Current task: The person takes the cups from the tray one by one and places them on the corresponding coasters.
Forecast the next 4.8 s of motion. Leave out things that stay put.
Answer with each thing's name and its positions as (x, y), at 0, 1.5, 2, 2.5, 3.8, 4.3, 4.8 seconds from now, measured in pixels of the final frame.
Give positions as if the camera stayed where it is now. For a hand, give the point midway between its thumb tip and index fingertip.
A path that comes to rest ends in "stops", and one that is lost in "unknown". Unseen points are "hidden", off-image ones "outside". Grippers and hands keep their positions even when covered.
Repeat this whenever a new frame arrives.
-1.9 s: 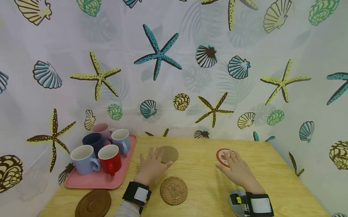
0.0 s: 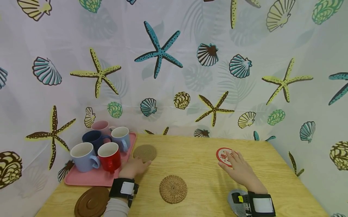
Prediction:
woven rattan coaster: (173, 189) (172, 174) (170, 159) (170, 155) stops
red and white printed coaster: (225, 156) (225, 156) (225, 156) (225, 156) (226, 157) (213, 158) (199, 158)
left hand: (150, 158) (183, 178) (181, 161) (181, 156) (160, 176) stops

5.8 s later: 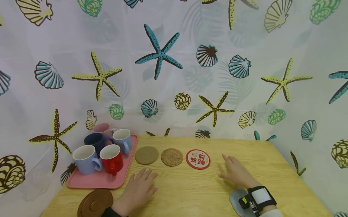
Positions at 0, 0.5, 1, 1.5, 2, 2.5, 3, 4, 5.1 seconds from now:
light blue round coaster: (241, 203) (242, 203) (240, 199) (233, 183) (227, 168) (224, 161) (222, 160) (225, 161) (225, 161)
dark brown wooden coaster: (95, 204) (95, 204) (95, 204) (95, 204) (95, 204) (95, 204) (95, 204) (99, 205) (148, 201)
left hand: (159, 178) (159, 179) (160, 180) (161, 181) (162, 181) (161, 181) (149, 179) (103, 201) (149, 198)
right hand: (219, 162) (236, 195) (234, 197) (228, 183) (224, 168) (219, 161) (219, 158) (237, 172) (234, 177)

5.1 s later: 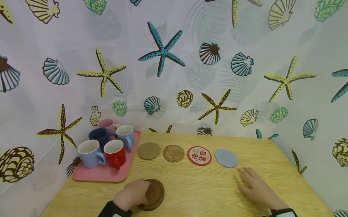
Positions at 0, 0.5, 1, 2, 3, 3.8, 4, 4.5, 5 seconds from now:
dark brown wooden coaster: (150, 194) (170, 191) (173, 189) (182, 187) (252, 178) (252, 163) (251, 162) (251, 161) (254, 162)
left hand: (151, 192) (168, 189) (169, 180) (136, 172) (142, 175) (140, 176) (135, 174) (100, 177) (93, 179)
right hand: (234, 174) (224, 175) (203, 178) (177, 187) (243, 176) (244, 161) (244, 159) (241, 157) (234, 159)

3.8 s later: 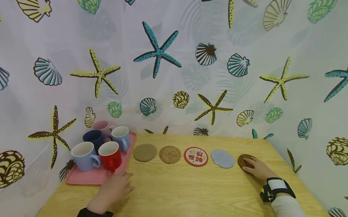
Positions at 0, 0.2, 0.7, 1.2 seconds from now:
left hand: (136, 178) (131, 176) (95, 180) (87, 182)
right hand: (241, 161) (240, 159) (238, 157) (231, 160)

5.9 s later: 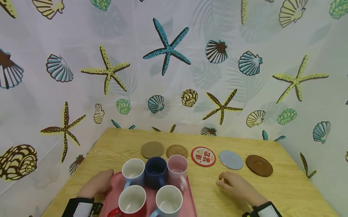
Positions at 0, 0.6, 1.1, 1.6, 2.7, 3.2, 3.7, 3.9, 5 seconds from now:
pink plastic tray: (150, 198) (177, 197) (191, 196) (197, 197) stops
small light blue mug: (134, 172) (161, 172) (176, 171) (183, 171) (173, 159) (153, 138) (152, 140) stops
red mug with white inside: (133, 204) (163, 202) (178, 202) (185, 202) stops
dark navy mug: (156, 172) (182, 173) (198, 174) (204, 175) stops
pink mug: (177, 171) (204, 172) (219, 175) (226, 176) stops
large light blue mug: (169, 203) (199, 204) (214, 206) (221, 207) stops
left hand: (117, 179) (144, 177) (156, 180) (173, 180) (169, 166) (154, 144) (154, 145) (154, 146) (170, 199)
right hand: (216, 178) (217, 185) (228, 191) (235, 193) stops

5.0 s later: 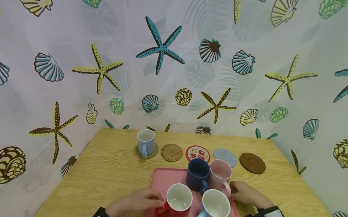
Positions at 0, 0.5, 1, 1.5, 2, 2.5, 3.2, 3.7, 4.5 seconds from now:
red mug with white inside: (179, 201) (179, 201) (168, 169) (169, 143) (171, 144) stops
left hand: (164, 198) (165, 203) (163, 173) (171, 148) (175, 147) (172, 149) (197, 181) (206, 185) (197, 185)

